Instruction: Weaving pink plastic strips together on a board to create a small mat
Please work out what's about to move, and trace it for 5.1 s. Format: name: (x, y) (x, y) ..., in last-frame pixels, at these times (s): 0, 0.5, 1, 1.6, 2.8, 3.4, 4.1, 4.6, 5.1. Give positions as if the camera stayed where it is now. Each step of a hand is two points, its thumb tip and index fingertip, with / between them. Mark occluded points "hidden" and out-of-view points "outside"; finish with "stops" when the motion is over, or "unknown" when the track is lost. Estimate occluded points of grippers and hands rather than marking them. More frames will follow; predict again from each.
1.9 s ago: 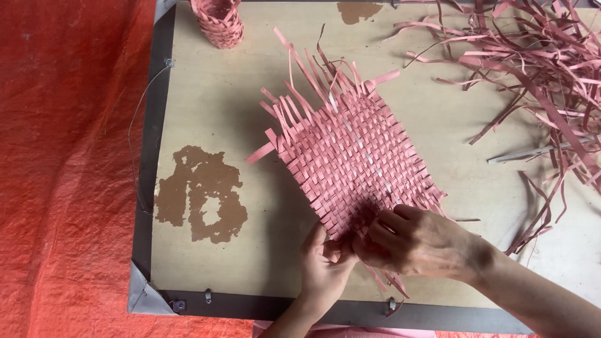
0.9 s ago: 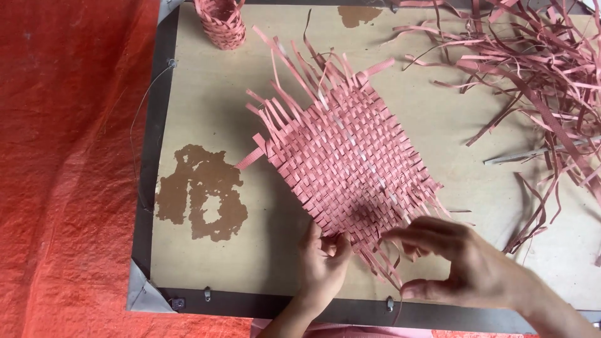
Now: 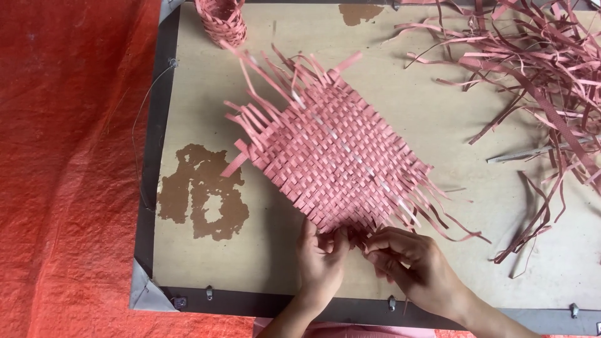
pink woven plastic mat: (335, 158) (326, 152) (325, 151) (324, 152) (322, 152) (313, 153) (309, 155) (316, 151) (315, 153)
left hand: (344, 231)/(337, 214) (343, 234)/(336, 221) (345, 230)/(329, 207) (344, 229)/(330, 207) (345, 230)/(327, 206) (339, 233)/(324, 215) (340, 235)/(325, 214) (335, 233)/(321, 216) (337, 237)/(331, 228)
right hand: (374, 255)/(367, 257) (356, 239)/(351, 234) (357, 241)/(354, 229) (374, 237)/(365, 221) (369, 244)/(366, 245) (350, 239)/(346, 231) (352, 237)/(351, 226) (343, 238)/(345, 228) (347, 232)/(345, 226)

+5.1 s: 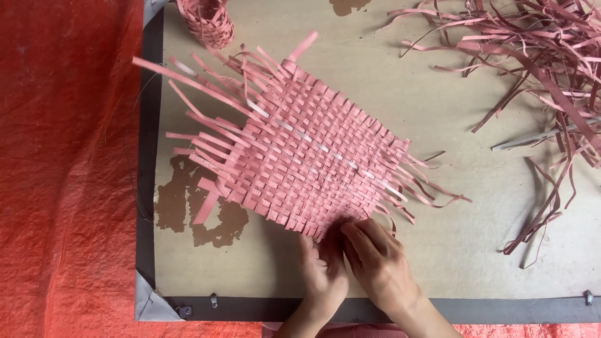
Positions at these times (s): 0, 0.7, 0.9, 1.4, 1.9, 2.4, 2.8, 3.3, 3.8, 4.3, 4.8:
pink woven plastic mat: (307, 156) (300, 163) (301, 160) (298, 166) (297, 166) (314, 156) (317, 155) (320, 154) (325, 153) (320, 155) (326, 150)
left hand: (336, 240)/(329, 231) (329, 240)/(308, 208) (332, 242)/(313, 210) (338, 243)/(323, 215) (331, 249)/(320, 225) (329, 239)/(320, 209) (332, 238)/(319, 213) (331, 233)/(321, 206) (332, 229)/(321, 203) stops
right hand: (345, 235)/(342, 229) (351, 231)/(356, 235) (354, 230)/(356, 236) (350, 230)/(358, 234) (358, 234)/(358, 236) (355, 235)/(361, 241) (367, 230)/(378, 234) (360, 227)/(369, 227) (356, 226)/(367, 222) (359, 225)/(369, 226) (362, 225)/(372, 226)

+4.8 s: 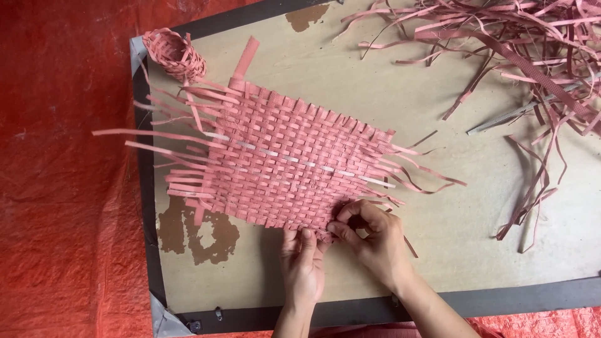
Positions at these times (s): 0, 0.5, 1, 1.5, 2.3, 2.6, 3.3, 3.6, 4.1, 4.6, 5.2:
pink woven plastic mat: (292, 159) (293, 156) (296, 159) (279, 163) (276, 172) (273, 170) (257, 191) (257, 194) (264, 192) (249, 211) (241, 238)
left hand: (309, 231)/(298, 206) (305, 230)/(297, 205) (310, 233)/(302, 212) (309, 234)/(300, 208) (311, 234)/(307, 218) (306, 233)/(297, 212) (319, 237)/(297, 213) (320, 238)/(304, 214) (312, 233)/(312, 255) (312, 239)/(291, 232) (317, 242)/(310, 247)
right hand: (332, 226)/(341, 225) (332, 234)/(325, 227) (328, 230)/(328, 228) (330, 228)/(333, 230) (331, 225)/(335, 232) (329, 230)/(327, 217) (332, 226)/(328, 225) (331, 224)/(330, 223) (326, 231)/(323, 226) (324, 239)/(327, 236) (328, 238)/(325, 237)

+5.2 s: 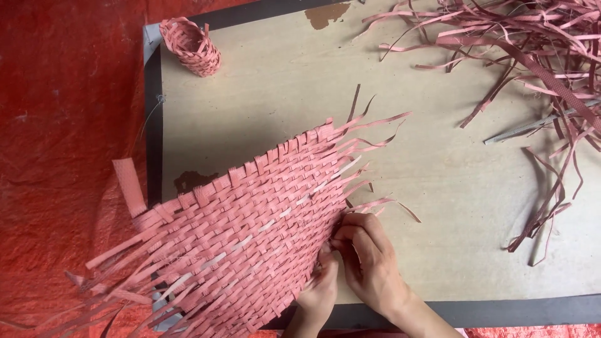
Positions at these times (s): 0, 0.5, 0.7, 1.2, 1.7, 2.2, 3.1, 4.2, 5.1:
pink woven plastic mat: (252, 237) (247, 239) (252, 238) (269, 247) (276, 194) (281, 191) (276, 193) (277, 187) (283, 187)
left hand: (327, 244)/(320, 249) (320, 238)/(321, 256) (324, 239)/(316, 248) (336, 244)/(325, 236) (331, 241)/(333, 227) (327, 236)/(333, 224) (328, 234)/(327, 239) (324, 226)/(323, 208) (328, 224)/(327, 209)
right hand: (341, 241)/(337, 240) (340, 237)/(343, 239) (340, 236)/(343, 236) (343, 230)/(341, 235) (358, 221)/(355, 225) (360, 224)/(349, 221) (357, 219)/(354, 225) (351, 221)/(335, 219) (347, 220)/(341, 219)

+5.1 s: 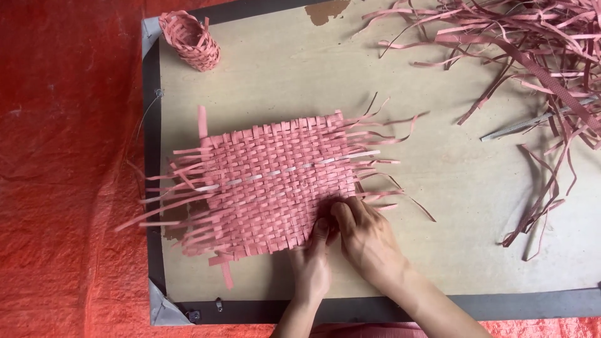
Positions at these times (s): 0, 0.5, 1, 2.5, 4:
right hand: (343, 219)/(338, 219) (344, 211)/(344, 211) (356, 213)/(346, 216) (363, 205)/(359, 198) (358, 198)/(356, 201)

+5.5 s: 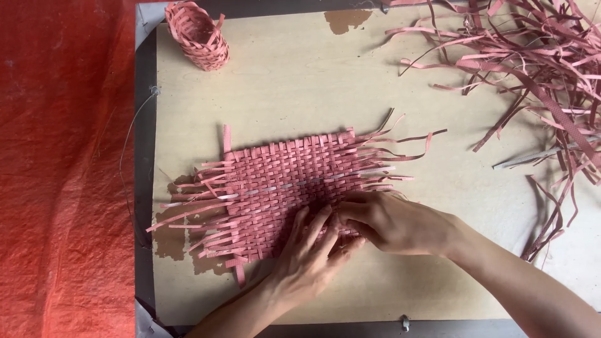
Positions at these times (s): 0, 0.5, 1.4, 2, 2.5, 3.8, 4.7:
left hand: (333, 254)/(359, 236) (325, 255)/(358, 237) (362, 267)/(345, 236) (348, 242)/(341, 243) (340, 244)/(336, 242) (338, 248)/(334, 232) (337, 250)/(333, 233)
right hand: (344, 225)/(349, 233) (367, 247)/(370, 223) (369, 242)/(362, 230) (372, 252)/(375, 231) (377, 234)/(365, 230) (360, 237)/(370, 248) (360, 234)/(360, 237)

